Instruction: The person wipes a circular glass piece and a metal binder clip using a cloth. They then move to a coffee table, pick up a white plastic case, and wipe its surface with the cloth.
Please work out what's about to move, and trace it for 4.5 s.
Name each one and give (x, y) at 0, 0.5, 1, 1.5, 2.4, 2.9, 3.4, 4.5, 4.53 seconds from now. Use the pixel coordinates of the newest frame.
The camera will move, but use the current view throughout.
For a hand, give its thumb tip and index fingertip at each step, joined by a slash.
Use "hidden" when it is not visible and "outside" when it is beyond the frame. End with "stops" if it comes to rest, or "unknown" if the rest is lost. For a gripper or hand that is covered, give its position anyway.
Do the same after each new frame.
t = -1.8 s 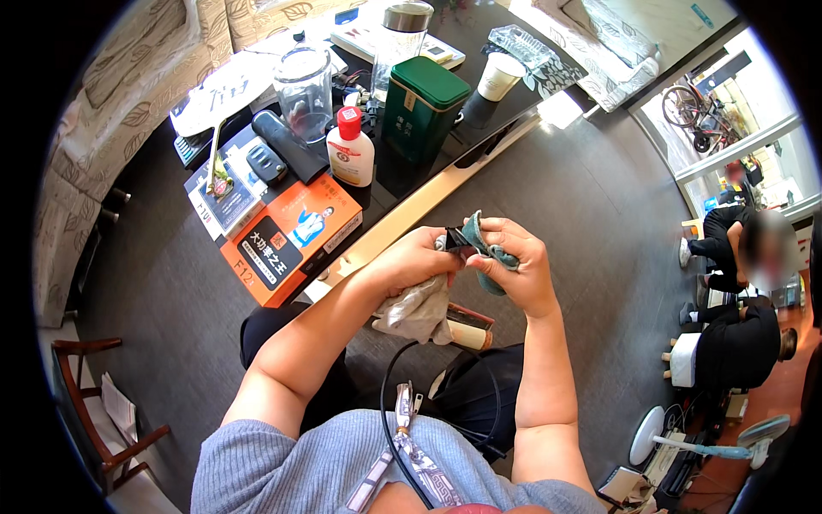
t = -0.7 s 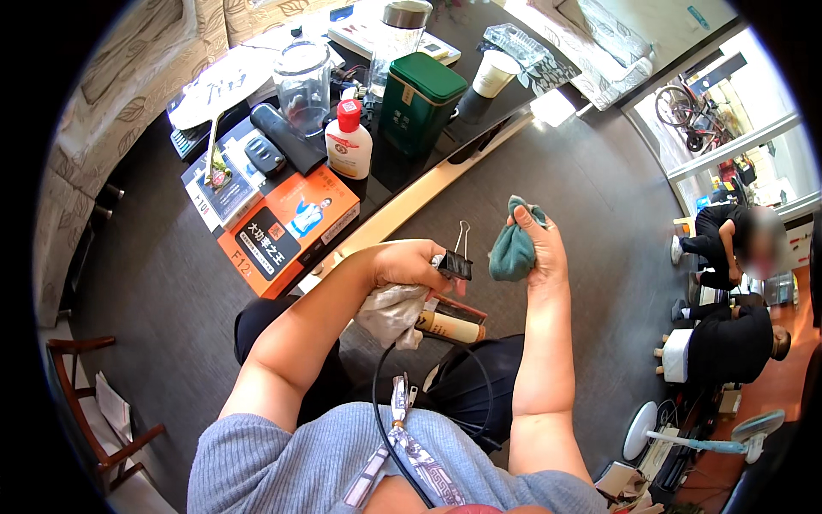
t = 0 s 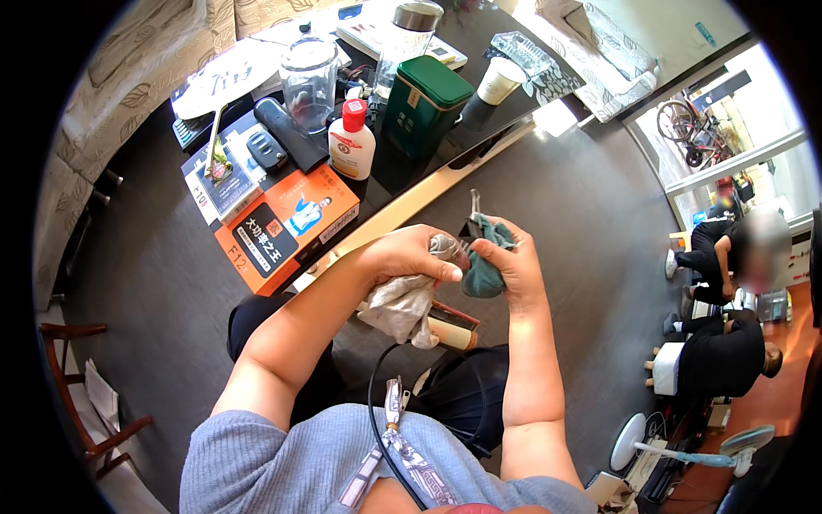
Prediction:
black metal binder clip: (471, 231) (466, 225) (451, 209) (463, 223) (452, 247) (458, 238) (463, 230) (473, 240) (475, 240)
teal green cloth: (485, 263) (493, 256) (468, 244) (494, 245) (495, 241) (468, 276) (475, 258) (497, 258) (490, 262)
light grey cloth: (402, 303) (420, 279) (425, 276) (416, 277) (402, 291) (409, 305) (426, 282) stops
left hand: (460, 270)/(459, 263) (452, 226)/(453, 226) (465, 232)/(457, 215) (456, 251)/(457, 226) (446, 236)/(461, 239) (459, 271)/(455, 258) (457, 232)/(453, 227) (462, 247)/(464, 234) (462, 247)/(464, 234)
right hand: (470, 246)/(473, 225) (475, 247)/(478, 223) (469, 244)/(461, 211) (496, 240)/(489, 224) (493, 227)/(490, 204) (460, 226)/(464, 237) (467, 238)/(484, 213) (499, 237)/(495, 226) (487, 244)/(486, 228)

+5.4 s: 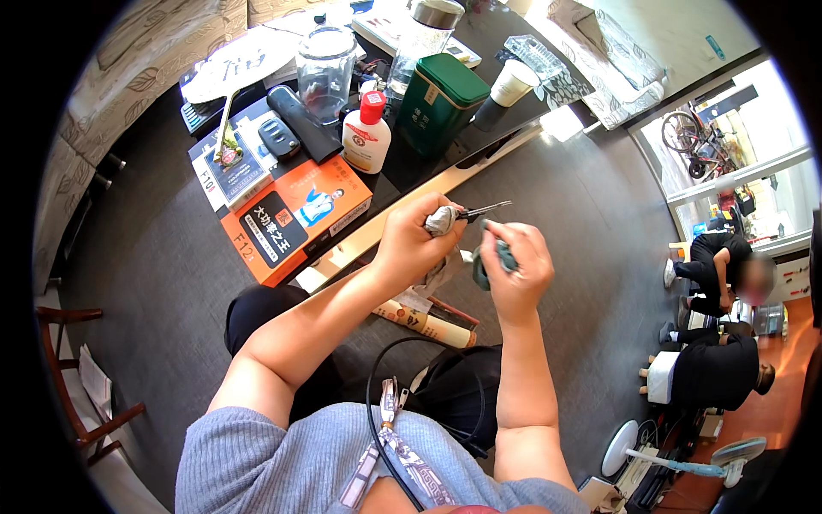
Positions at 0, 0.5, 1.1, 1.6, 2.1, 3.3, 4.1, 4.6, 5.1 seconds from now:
black metal binder clip: (465, 215) (473, 215) (480, 226) (466, 220) (455, 228) (471, 238) (472, 230) (474, 230) (464, 211)
teal green cloth: (492, 261) (496, 250) (481, 263) (483, 256) (474, 245) (485, 266) (490, 268) (480, 264) (478, 246)
light grey cloth: (430, 271) (437, 267) (429, 273) (435, 273) (435, 279) (421, 289) (424, 286) (423, 290) (431, 277)
left hand: (463, 226)/(457, 218) (465, 221)/(461, 210) (473, 227)/(470, 213) (464, 214)/(462, 216) (453, 215)/(458, 220) (462, 227)/(464, 235) (467, 228)/(477, 240) (461, 228)/(477, 220) (455, 208)/(460, 201)
right hand: (488, 236)/(493, 223) (502, 222)/(511, 205) (481, 230)/(484, 215) (485, 221)/(492, 213) (457, 242)/(464, 215) (511, 233)/(504, 210) (518, 218)/(515, 219) (483, 224)/(490, 219) (469, 241)/(476, 224)

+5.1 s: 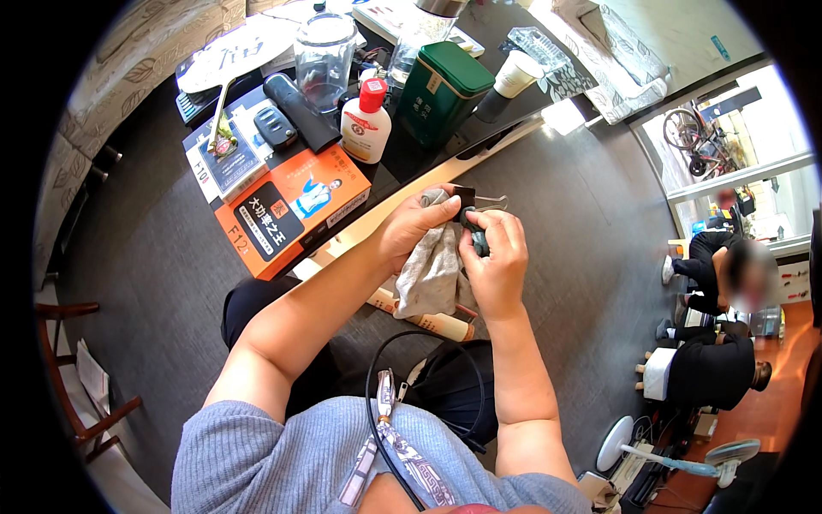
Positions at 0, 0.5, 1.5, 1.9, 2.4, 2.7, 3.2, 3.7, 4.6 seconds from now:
black metal binder clip: (464, 203) (467, 210) (475, 214) (476, 217) (471, 210) (472, 212) (474, 210) (477, 221) (470, 211)
teal green cloth: (478, 239) (486, 234) (486, 258) (485, 256) (503, 258) (491, 253) (484, 250) (483, 249) (501, 260)
left hand: (455, 200)/(460, 193) (465, 212)/(463, 202) (476, 225)/(472, 211) (479, 234)/(474, 219) (467, 209)/(466, 206) (467, 212)/(466, 205) (474, 223)/(476, 203) (471, 235)/(475, 214) (464, 213)/(458, 199)
right hand: (469, 233)/(476, 217) (481, 226)/(482, 210) (492, 226)/(497, 211) (490, 222)/(499, 215) (518, 218)/(528, 214) (502, 220)/(511, 213) (485, 217)/(497, 210) (495, 212)/(500, 205) (521, 223)/(532, 206)

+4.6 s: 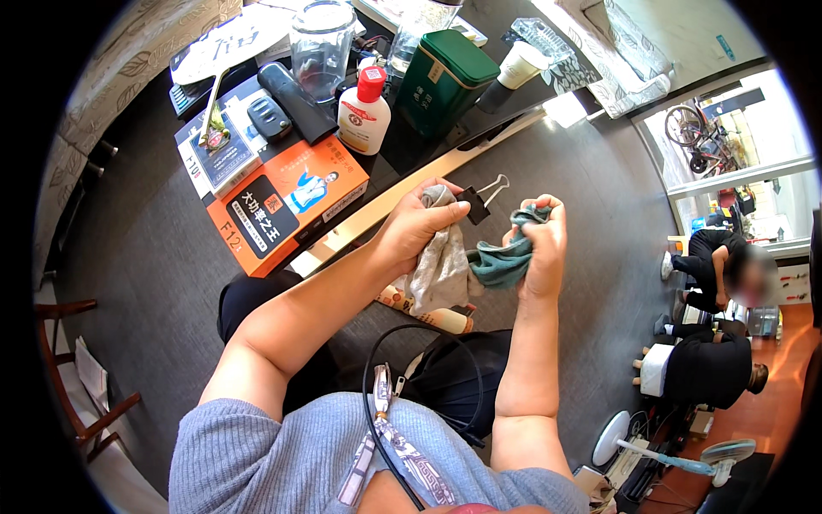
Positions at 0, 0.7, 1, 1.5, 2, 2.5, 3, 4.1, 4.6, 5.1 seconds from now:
black metal binder clip: (473, 206) (469, 197) (471, 197) (461, 199) (475, 217) (484, 222) (483, 229) (484, 222) (483, 234) (476, 228)
teal green cloth: (503, 257) (491, 248) (485, 217) (505, 241) (493, 255) (497, 253) (505, 259) (502, 255) (489, 259) (494, 246)
light grey cloth: (438, 269) (440, 266) (442, 272) (436, 262) (440, 268) (439, 269) (434, 272) (440, 260) (455, 238) (438, 258)
left hand: (467, 208)/(460, 193) (466, 206)/(450, 189) (468, 208)/(457, 194) (450, 186)/(456, 185) (469, 213)/(469, 199) (474, 227)/(478, 211) (475, 231)/(477, 219) (466, 230)/(470, 212) (461, 240)/(469, 219) (468, 248)/(483, 213)
right hand: (525, 219)/(537, 202) (500, 220)/(500, 205) (482, 214)/(486, 193) (509, 209)/(518, 201) (492, 216)/(496, 211) (506, 212)/(509, 207) (519, 216)/(524, 214) (530, 208)/(528, 205) (491, 217)/(498, 214) (487, 220)/(497, 215)

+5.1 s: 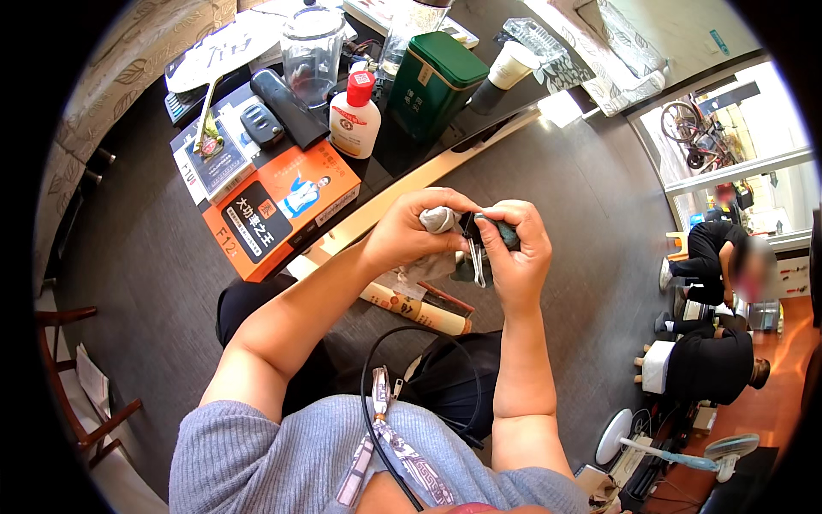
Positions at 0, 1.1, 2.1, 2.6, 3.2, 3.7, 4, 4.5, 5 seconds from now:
black metal binder clip: (470, 229) (473, 227) (472, 227) (476, 228) (454, 194) (469, 215) (460, 219) (472, 223) (471, 210)
teal green cloth: (488, 247) (499, 245) (492, 252) (501, 292) (498, 271) (479, 266) (489, 259) (485, 264) (479, 253)
light grey cloth: (433, 260) (430, 273) (426, 272) (428, 275) (412, 266) (422, 265) stops
left hand: (463, 249)/(477, 214) (471, 243)/(485, 212) (469, 247)/(486, 218) (461, 240)/(479, 209) (428, 196)/(455, 177) (456, 207)/(465, 199) (447, 202)/(458, 204) (463, 213)/(469, 210) (473, 236)/(484, 201)
right hand: (481, 221)/(491, 216) (475, 229)/(488, 224) (480, 237)/(488, 231) (500, 248)/(505, 241) (505, 225)/(515, 219) (485, 220)/(488, 205) (516, 211)/(513, 208) (485, 227)/(495, 222) (472, 233)/(476, 224)

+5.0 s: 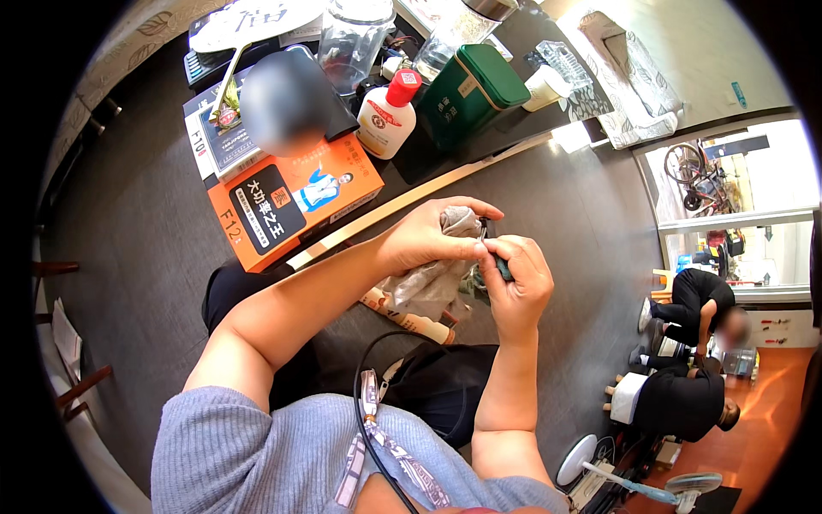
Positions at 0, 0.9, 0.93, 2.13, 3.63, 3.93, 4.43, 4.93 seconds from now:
black metal binder clip: (487, 230) (490, 244) (490, 244) (495, 253) (494, 266) (488, 256) (489, 240) (491, 245)
teal green cloth: (488, 274) (492, 282) (493, 283) (495, 289) (504, 287) (522, 288) (494, 290) (509, 288)
light grey cloth: (430, 279) (422, 282) (422, 283) (423, 285) (455, 268) (450, 258) (444, 240) (450, 243)
left hand: (486, 257)/(499, 222) (477, 272)/(502, 236) (477, 271)/(502, 236) (481, 267)/(487, 251) (478, 281)/(500, 248) (475, 269)/(499, 235) (473, 258)/(489, 223) (479, 265)/(494, 231)
right hand: (483, 252)/(490, 244) (480, 264)/(486, 262) (479, 263)/(486, 261) (551, 247)/(529, 258) (550, 233)/(531, 221) (547, 257)/(565, 251) (507, 269)/(520, 256) (528, 264)/(549, 264)

